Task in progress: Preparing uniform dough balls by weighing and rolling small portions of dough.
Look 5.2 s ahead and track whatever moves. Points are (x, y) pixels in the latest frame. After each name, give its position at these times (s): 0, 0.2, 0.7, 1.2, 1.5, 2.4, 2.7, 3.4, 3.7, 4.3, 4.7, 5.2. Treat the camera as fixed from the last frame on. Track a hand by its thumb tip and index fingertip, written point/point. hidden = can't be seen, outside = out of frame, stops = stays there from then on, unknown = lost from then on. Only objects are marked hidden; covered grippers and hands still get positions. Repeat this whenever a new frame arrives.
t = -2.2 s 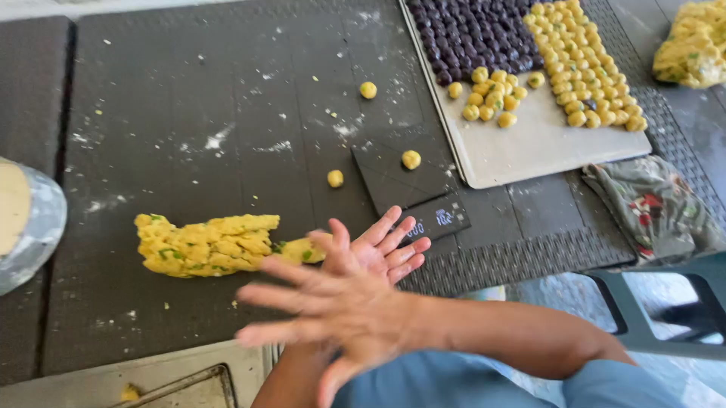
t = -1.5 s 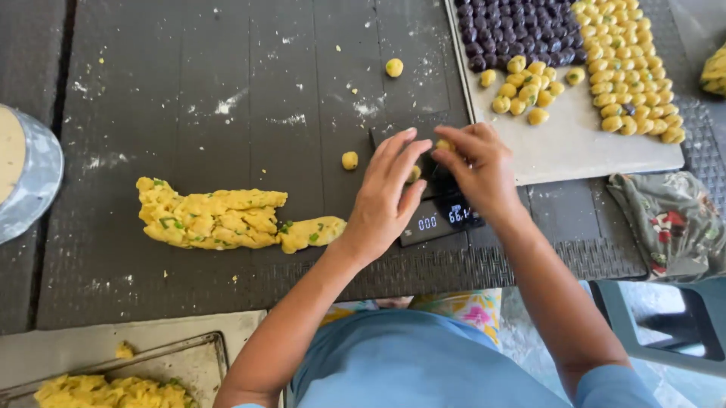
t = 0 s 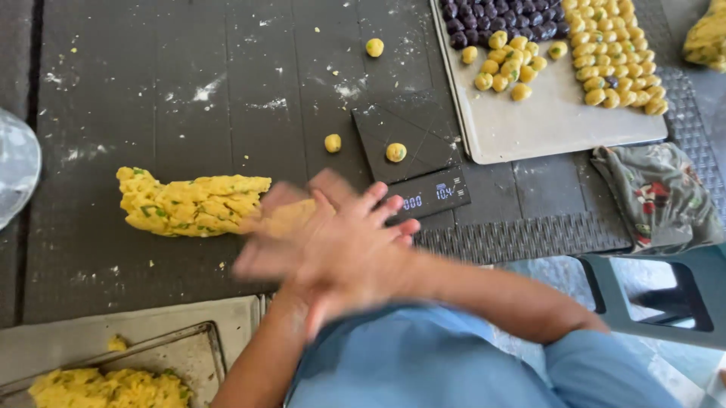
small chunk of yellow herb dough: (288, 218) (288, 218) (288, 218) (288, 218) (288, 218) (288, 218) (294, 214) (306, 207) (300, 210) (286, 217) (286, 217) (295, 212)
yellow dough ball: (396, 152) (392, 150) (403, 154) (416, 159) (416, 159) hidden hidden hidden hidden hidden hidden hidden
yellow dough ball: hidden (360, 177) (318, 193) (271, 211) (260, 253) hidden hidden (421, 146) (421, 146) (421, 146) hidden hidden
yellow dough ball: hidden hidden hidden hidden hidden hidden hidden hidden (306, 207) (362, 172) (397, 150) (415, 152)
left hand: (316, 186)/(383, 187) (358, 174)/(366, 153) (413, 163)/(417, 146) (262, 203)/(281, 194) (246, 230)/(279, 205) (439, 155)/(436, 121) (321, 181)/(325, 164) (307, 209)/(305, 210) (280, 176)/(298, 141) (344, 184)/(398, 178) (411, 158)/(413, 136) (301, 215)/(301, 198)
right hand: (305, 286)/(272, 206) (382, 157)/(387, 139) (407, 166)/(417, 137) (309, 206)/(307, 206) (304, 215)/(298, 178) (460, 126)/(457, 127) (377, 179)/(371, 158) (320, 211)/(331, 215) (308, 211)/(300, 194) (299, 338)/(235, 228) (456, 118)/(459, 89) (305, 227)/(305, 201)

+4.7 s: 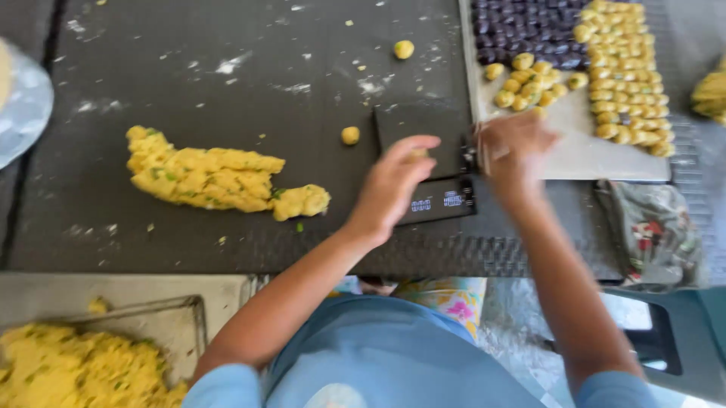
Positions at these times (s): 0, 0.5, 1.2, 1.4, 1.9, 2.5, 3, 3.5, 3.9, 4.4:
yellow dough ball: (417, 154) (437, 158) (437, 158) (437, 158) (437, 158) (437, 158) (437, 158) (437, 158) (437, 158) hidden
yellow dough ball: hidden hidden (347, 190) (340, 206) hidden hidden (381, 155) (283, 223) (351, 194) (430, 161)
left hand: (430, 164)/(433, 143) (313, 203)/(317, 187) (306, 178)/(313, 151) (336, 168)/(337, 133) (358, 175)/(421, 185) (459, 166)/(474, 131) (394, 159)/(393, 143) (270, 202)/(292, 168) (366, 191)/(414, 190) (450, 171)/(452, 143)
right hand: (475, 133)/(483, 105) (313, 217)/(317, 191) (343, 197)/(343, 182) (364, 211)/(361, 156) (318, 341)/(265, 241) (448, 160)/(473, 107) (415, 154)/(422, 137) (326, 180)/(320, 132) (284, 350)/(229, 241) (513, 112)/(528, 64)

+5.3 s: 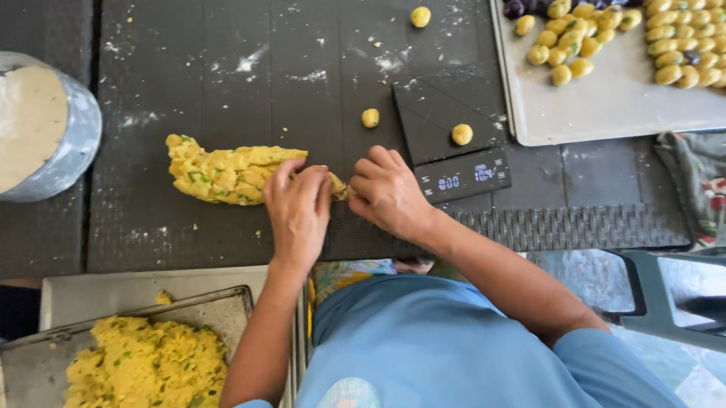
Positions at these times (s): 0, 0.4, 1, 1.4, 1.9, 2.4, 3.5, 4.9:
small chunk of yellow herb dough: (331, 185) (316, 191) stops
yellow dough ball: (462, 134) (462, 134) (462, 134) (494, 127) (436, 133) (436, 133) hidden hidden
yellow dough ball: hidden (371, 183) (408, 197) (389, 187) (366, 174) (355, 213) (467, 130) (467, 130)
left hand: (328, 178)/(326, 179) (362, 146)/(363, 114) (354, 143)/(419, 140) (482, 159)/(497, 116) (365, 176)/(370, 162) (333, 183)/(369, 189) (346, 164)/(353, 147) (357, 258)/(315, 183)
right hand: (349, 192)/(363, 195) (379, 192)/(378, 140) (394, 188)/(387, 110) (478, 142)/(495, 94) (390, 166)/(390, 131) (338, 193)/(330, 113) (375, 177)/(368, 145) (359, 213)/(344, 114)

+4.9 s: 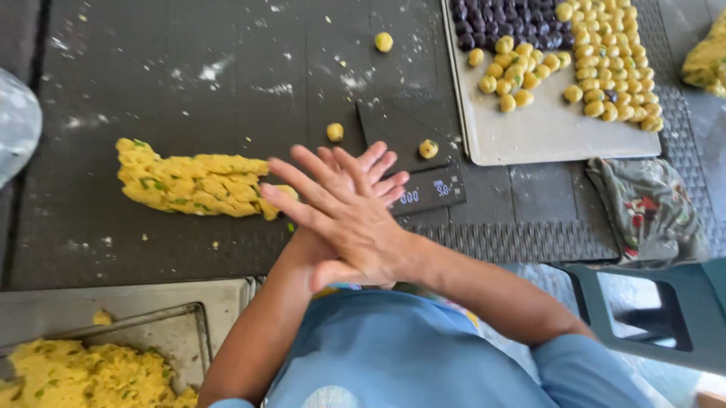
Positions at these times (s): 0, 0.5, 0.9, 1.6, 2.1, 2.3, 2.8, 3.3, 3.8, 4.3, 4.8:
yellow dough ball: hidden (380, 170) (431, 157) (431, 157) (431, 157) (431, 157) (437, 151) (437, 140) stops
yellow dough ball: hidden hidden hidden hidden hidden hidden (400, 152) (362, 215) (360, 210) (318, 210) (366, 174)
left hand: (317, 267)/(277, 195) (382, 161)/(385, 143) (297, 176)/(303, 162) (266, 205)/(269, 203) (372, 196)/(391, 155) (331, 180)/(369, 157) (417, 161)/(418, 125) (372, 204)/(374, 190) (369, 210)/(368, 197) (320, 186)/(345, 169) (337, 182)/(399, 178)
right hand: (320, 223)/(307, 127) (408, 168)/(410, 145) (318, 184)/(311, 158) (298, 206)/(309, 204) (332, 205)/(334, 115) (327, 280)/(282, 178) (425, 161)/(433, 141) (367, 206)/(374, 159) (377, 204)/(378, 181) (439, 127)/(439, 117) (257, 378)/(190, 281)

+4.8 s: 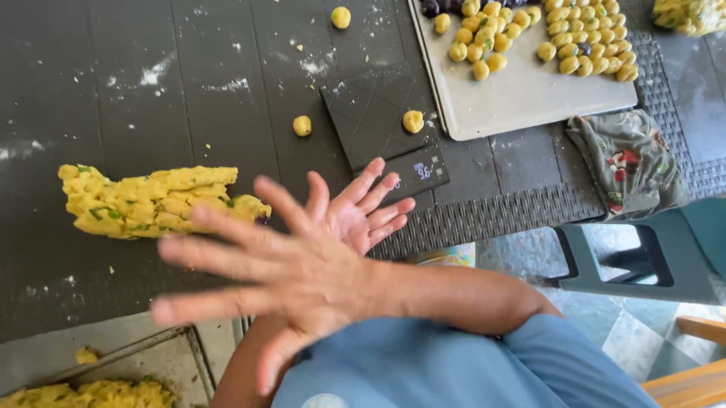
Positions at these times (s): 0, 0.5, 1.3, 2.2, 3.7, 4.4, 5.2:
small chunk of yellow herb dough: (250, 209) (250, 209) (250, 209) (260, 205) hidden (282, 226) hidden
yellow dough ball: (302, 126) (302, 126) (302, 126) (302, 126) (371, 111) (403, 123) hidden
yellow dough ball: (340, 17) (340, 17) (340, 17) (340, 17) (340, 17) (337, 23) (378, 137)
yellow dough ball: (413, 121) (438, 105) (342, 199) (519, 59) stops
yellow dough ball: (344, 164) (391, 117) (391, 117) hidden hidden hidden hidden
left hand: (314, 176)/(380, 161) (381, 111)/(383, 80) (292, 176)/(346, 168) (263, 198)/(256, 210) (382, 120)/(374, 105) (333, 35)/(332, 13) (328, 212)/(299, 171)
right hand: (256, 402)/(164, 311) (428, 106)/(431, 89) (329, 175)/(318, 120) (490, 152)/(490, 139) (540, 97)/(570, 57) (532, 155)/(535, 140) (534, 76)/(559, 34)

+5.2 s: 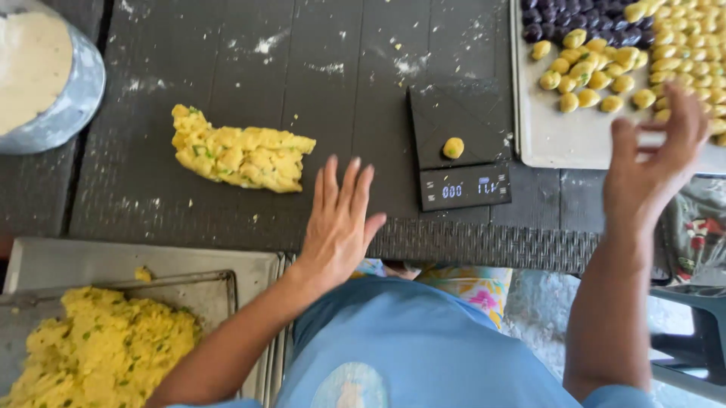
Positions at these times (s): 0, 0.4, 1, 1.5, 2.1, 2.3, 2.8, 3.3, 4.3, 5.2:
small chunk of yellow herb dough: hidden hidden (364, 132) (368, 196) (357, 193) (353, 193) (344, 190) (333, 187) (334, 180) (324, 164)
yellow dough ball with green fleck: hidden hidden hidden hidden hidden (381, 195) (384, 188) (388, 182) (449, 144) (449, 144)
left hand: (387, 206)/(374, 162) (416, 77)/(389, 30) (393, 81)/(376, 45) (382, 200)/(376, 157) (349, 191)/(348, 195) (350, 192)/(351, 189) (385, 165)/(439, 160) (380, 159)/(401, 157) (332, 189)/(331, 189) (375, 171)/(439, 181)
right hand: (624, 124)/(663, 89) (609, 216)/(622, 202) (612, 212)/(631, 198) (448, 199)/(445, 194) (358, 195)/(366, 198) (386, 193)/(391, 201) (326, 271)/(292, 160) (416, 170)/(428, 137) (344, 183)/(351, 192) (306, 345)/(244, 243)

